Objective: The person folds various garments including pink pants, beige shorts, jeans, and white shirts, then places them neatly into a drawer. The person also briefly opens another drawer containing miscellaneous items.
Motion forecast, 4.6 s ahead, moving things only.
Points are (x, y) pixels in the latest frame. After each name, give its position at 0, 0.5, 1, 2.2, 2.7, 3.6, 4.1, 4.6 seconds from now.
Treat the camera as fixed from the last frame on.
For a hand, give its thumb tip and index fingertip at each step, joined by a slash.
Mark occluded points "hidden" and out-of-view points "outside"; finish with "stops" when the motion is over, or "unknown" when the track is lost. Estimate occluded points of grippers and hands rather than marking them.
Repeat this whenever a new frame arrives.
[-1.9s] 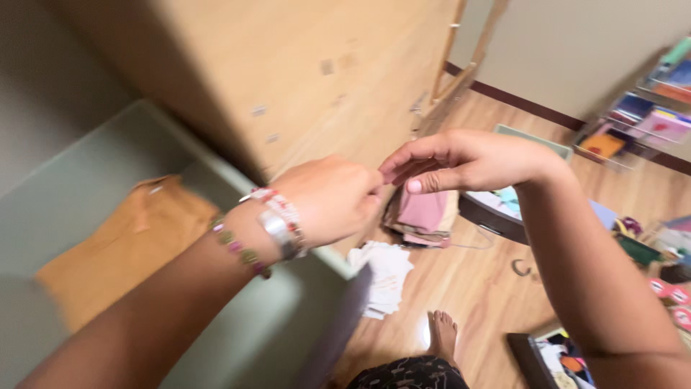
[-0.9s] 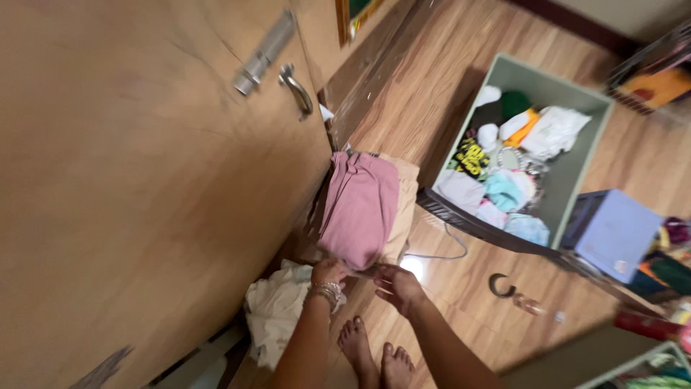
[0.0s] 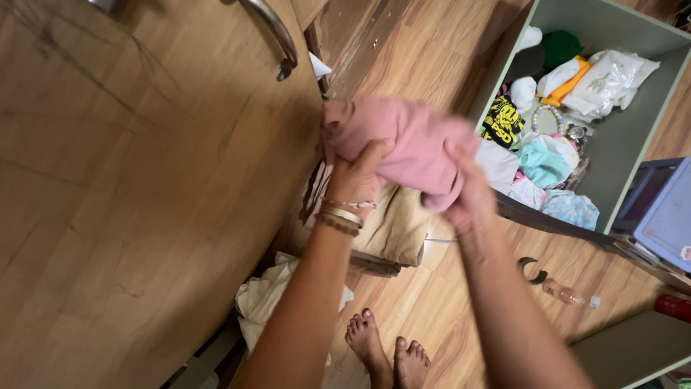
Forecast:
folded pink pants stack: (402, 146) (390, 178) (377, 172) hidden hidden hidden hidden hidden
left hand: (386, 141)/(383, 120) (355, 228)/(341, 231) (356, 213)/(359, 212) outside unknown
right hand: (454, 142)/(436, 135) (402, 222)/(413, 219) (401, 214)/(403, 216) unknown

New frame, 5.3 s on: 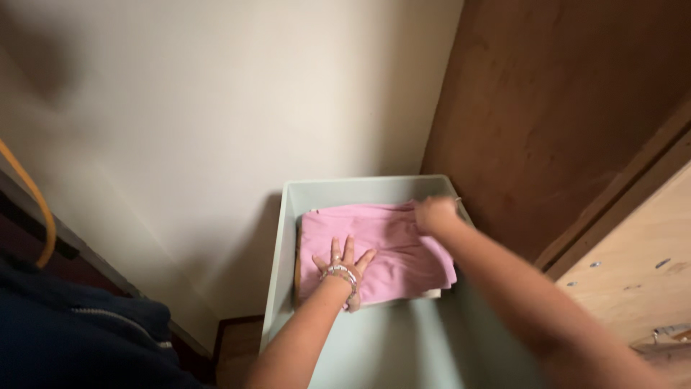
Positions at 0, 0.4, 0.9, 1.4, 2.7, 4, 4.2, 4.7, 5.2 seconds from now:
left hand: (345, 312)/(372, 250) (347, 314)/(374, 251) (346, 311)/(374, 248) (346, 306)/(376, 248) outside outside outside outside outside
right hand: (421, 227)/(429, 223) (418, 161)/(415, 155) (426, 221)/(425, 217) (437, 207)/(441, 208) outside outside outside outside outside

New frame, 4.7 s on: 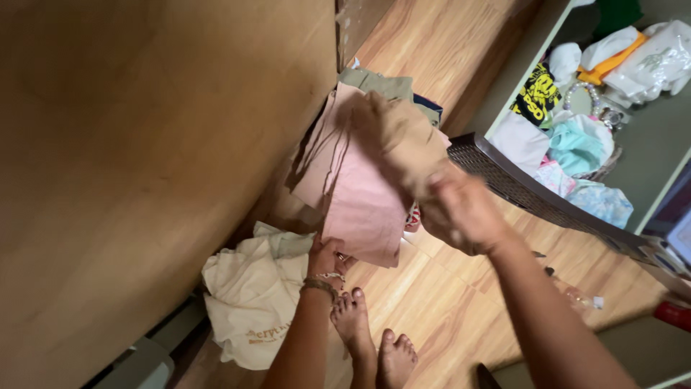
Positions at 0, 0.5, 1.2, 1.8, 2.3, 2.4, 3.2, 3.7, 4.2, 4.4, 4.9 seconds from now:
folded beige shorts: (416, 151) (406, 170) (396, 155) (550, 136) (478, 228) (512, 272) hidden hidden hidden hidden hidden
pale pink shorts: (327, 140) (327, 140) (327, 140) (355, 170) (397, 294) outside hidden hidden hidden hidden hidden
left hand: (341, 245)/(335, 231) (336, 227)/(342, 221) (351, 218)/(354, 216) (340, 198)/(335, 205) (448, 289)/(427, 267) (473, 351)/(446, 308) unknown
right hand: (437, 183)/(426, 185) (420, 198)/(433, 198) (366, 212)/(389, 181) (514, 180)/(531, 161) (472, 302)/(477, 276) (480, 358)/(484, 311) unknown

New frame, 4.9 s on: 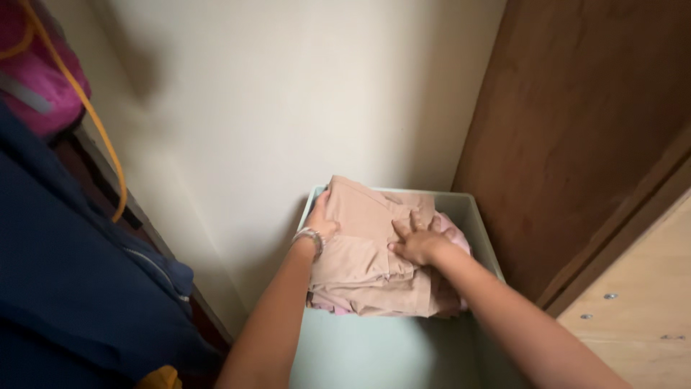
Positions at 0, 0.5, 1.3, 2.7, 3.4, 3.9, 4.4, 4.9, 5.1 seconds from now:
folded beige shorts: (376, 243) (377, 260) (369, 241) hidden hidden hidden hidden hidden hidden
left hand: (338, 226)/(328, 190) (381, 257)/(371, 224) (367, 296)/(392, 240) outside outside outside outside outside outside
right hand: (389, 247)/(395, 223) (383, 255)/(385, 228) (429, 298)/(397, 245) outside outside outside outside outside outside

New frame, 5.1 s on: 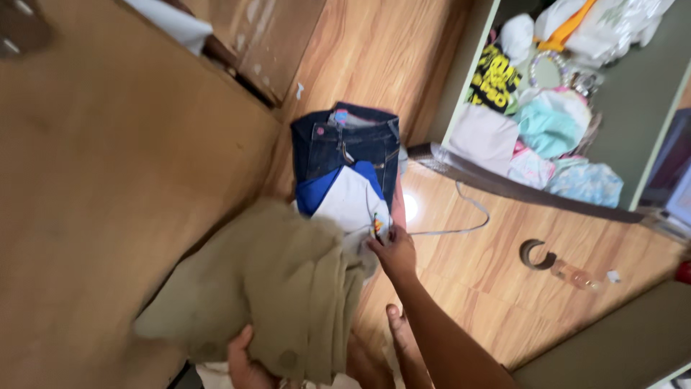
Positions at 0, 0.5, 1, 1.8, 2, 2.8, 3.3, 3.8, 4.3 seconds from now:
folded olive garment: (265, 292) (268, 283) (255, 294) (220, 373) outside hidden hidden hidden outside
white and blue shirt: (348, 200) (355, 184) (487, 325) (487, 325) (487, 325) hidden hidden hidden hidden
folded blue jeans: (349, 146) (349, 146) (349, 146) (377, 256) (420, 380) hidden hidden hidden hidden
salmon pink pants: (398, 203) (398, 203) (398, 203) (409, 333) outside hidden hidden hidden hidden
left hand: (246, 326)/(258, 310) (247, 328)/(281, 306) (240, 337)/(265, 308) outside/(221, 370) outside/(206, 386) unknown
right hand: (370, 243)/(391, 233) (377, 223)/(380, 215) (408, 242)/(414, 225) (402, 279)/(391, 269) (446, 352)/(427, 336) unknown

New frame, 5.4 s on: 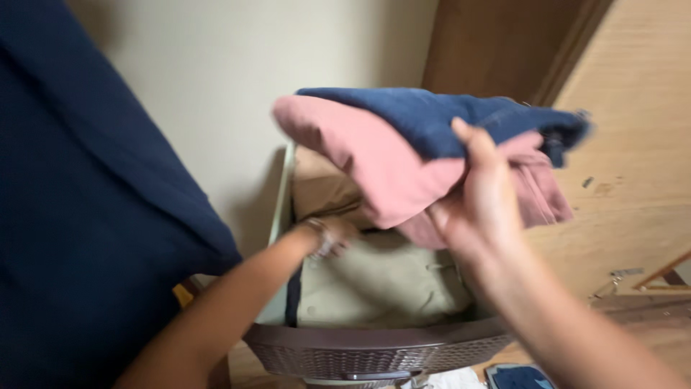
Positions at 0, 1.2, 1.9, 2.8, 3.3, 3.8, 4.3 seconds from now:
folded blue jeans: (453, 121) (388, 237) (365, 262) (370, 270) (376, 250) (377, 235) (369, 259)
salmon pink pants: (399, 173) (308, 291) (291, 298) stops
left hand: (354, 232)/(359, 236) (316, 234)/(316, 207) (327, 231)/(313, 205) (360, 248)/(360, 232) (344, 306)/(383, 264) (317, 257)/(336, 247) (357, 319)/(376, 261)
right hand: (456, 126)/(425, 121) (362, 293)/(338, 246) (374, 251)/(368, 221) (397, 244)/(387, 233) (398, 227)/(425, 201) (397, 211)/(395, 200) (409, 226)/(407, 197)

